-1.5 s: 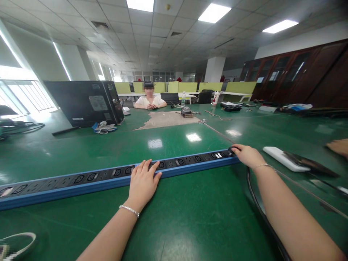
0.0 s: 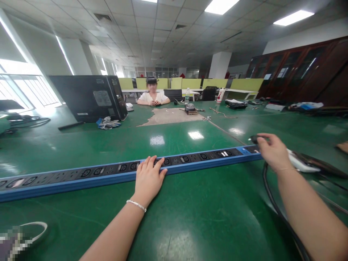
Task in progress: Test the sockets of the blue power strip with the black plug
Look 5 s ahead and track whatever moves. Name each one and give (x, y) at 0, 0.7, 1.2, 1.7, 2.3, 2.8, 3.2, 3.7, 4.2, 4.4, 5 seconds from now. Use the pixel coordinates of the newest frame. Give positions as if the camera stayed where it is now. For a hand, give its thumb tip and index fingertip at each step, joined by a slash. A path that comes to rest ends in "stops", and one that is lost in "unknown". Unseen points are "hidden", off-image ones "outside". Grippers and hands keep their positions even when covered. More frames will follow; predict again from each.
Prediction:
black plug with cable: (241, 149) (245, 149) (245, 149) (243, 147) (239, 149) (237, 151) (235, 149) (215, 150) (212, 152) (211, 153) (204, 146)

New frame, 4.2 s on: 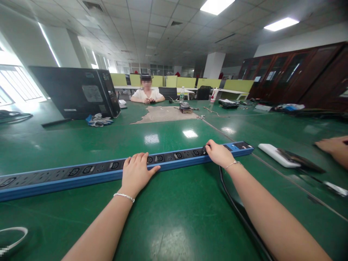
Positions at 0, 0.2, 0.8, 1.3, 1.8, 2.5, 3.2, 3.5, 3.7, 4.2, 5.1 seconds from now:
black plug with cable: (206, 149) (204, 151) (197, 144) (169, 152) (170, 155) (171, 153) (171, 153) (169, 154) (172, 155) (175, 153) (139, 146)
left hand: (158, 166)/(149, 154) (158, 165)/(148, 154) (157, 165)/(148, 154) (157, 165)/(148, 154) (158, 165)/(147, 154) (158, 165)/(147, 154) (159, 165)/(147, 155) (158, 165)/(147, 154) (156, 166)/(146, 154) (175, 153)/(171, 155) (143, 142)/(139, 144)
right hand: (206, 146)/(206, 147) (205, 148)/(205, 149) (199, 143)/(198, 142) (170, 151)/(171, 152) (172, 150)/(172, 152) (172, 150)/(173, 152) (172, 151)/(173, 153) (168, 153)/(169, 153) (170, 151)/(171, 156) (179, 155)/(175, 150) (178, 155)/(175, 150)

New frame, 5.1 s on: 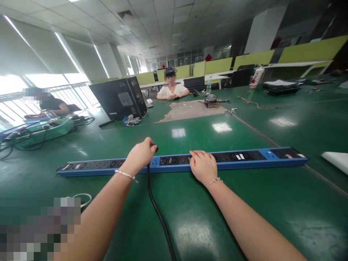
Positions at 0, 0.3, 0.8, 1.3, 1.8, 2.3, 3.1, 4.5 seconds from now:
black plug with cable: (154, 149) (152, 157) (155, 158) (155, 158) (123, 159) (126, 160) (126, 161) (155, 158)
left hand: (156, 145)/(154, 146) (153, 156)/(152, 157) (156, 158)/(154, 159) (157, 158)/(155, 158) (123, 156)/(121, 158) (127, 160)/(126, 160) (128, 161)/(127, 160) (154, 155)/(152, 155)
right hand: (193, 158)/(190, 152) (193, 157)/(190, 153) (193, 157)/(190, 152) (180, 166)/(177, 157) (180, 166)/(177, 158) unknown

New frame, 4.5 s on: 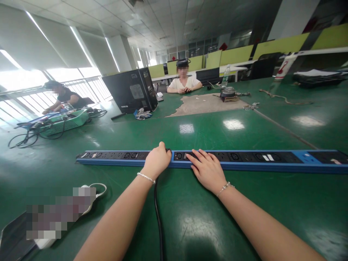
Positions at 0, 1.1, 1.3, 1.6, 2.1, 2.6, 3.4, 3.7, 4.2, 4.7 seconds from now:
black plug with cable: (168, 153) (168, 155) (168, 156) (166, 155) (167, 155) (201, 154) (202, 154) (206, 153) (200, 156) (197, 154)
left hand: (168, 150)/(165, 150) (163, 150)/(166, 151) (163, 160)/(165, 151) (164, 164)/(166, 153) (164, 163)/(166, 153) (168, 164)/(165, 152) stops
right hand: (193, 165)/(187, 155) (190, 162)/(187, 154) (172, 156)/(175, 149) (167, 156)/(169, 155) (167, 154)/(169, 155) (201, 150)/(200, 148) (201, 153)/(204, 149) (206, 151)/(206, 150) (199, 155)/(202, 152) (199, 149)/(196, 147)

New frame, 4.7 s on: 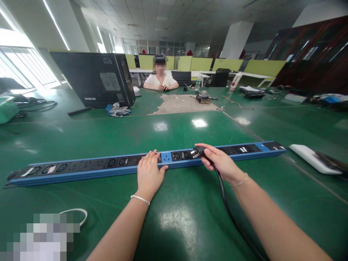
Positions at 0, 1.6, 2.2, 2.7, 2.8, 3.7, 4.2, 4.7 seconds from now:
black plug with cable: (198, 152) (232, 143) (235, 147) (235, 146) (235, 146) (233, 148) (258, 142) (258, 144)
right hand: (203, 148)/(195, 145) (240, 141)/(235, 139) (238, 146)/(233, 144) (237, 145)/(233, 144) (236, 145)/(233, 144) (232, 148)/(230, 146) (260, 140)/(256, 139) (260, 142)/(256, 141)

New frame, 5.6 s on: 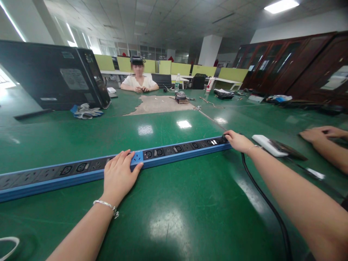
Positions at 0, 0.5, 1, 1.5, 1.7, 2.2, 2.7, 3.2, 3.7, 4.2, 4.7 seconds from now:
black plug with cable: (225, 138) (227, 135) (233, 135) (231, 137) (230, 137) (233, 133) (227, 137) stops
right hand: (226, 136)/(224, 135) (230, 133)/(228, 132) (233, 134)/(231, 134) (231, 136)/(229, 135) (231, 136)/(230, 135) (235, 132)/(231, 131) (229, 136)/(225, 135) (225, 138)/(223, 136) (224, 138)/(222, 137) (226, 137)/(223, 136) (227, 138)/(224, 136)

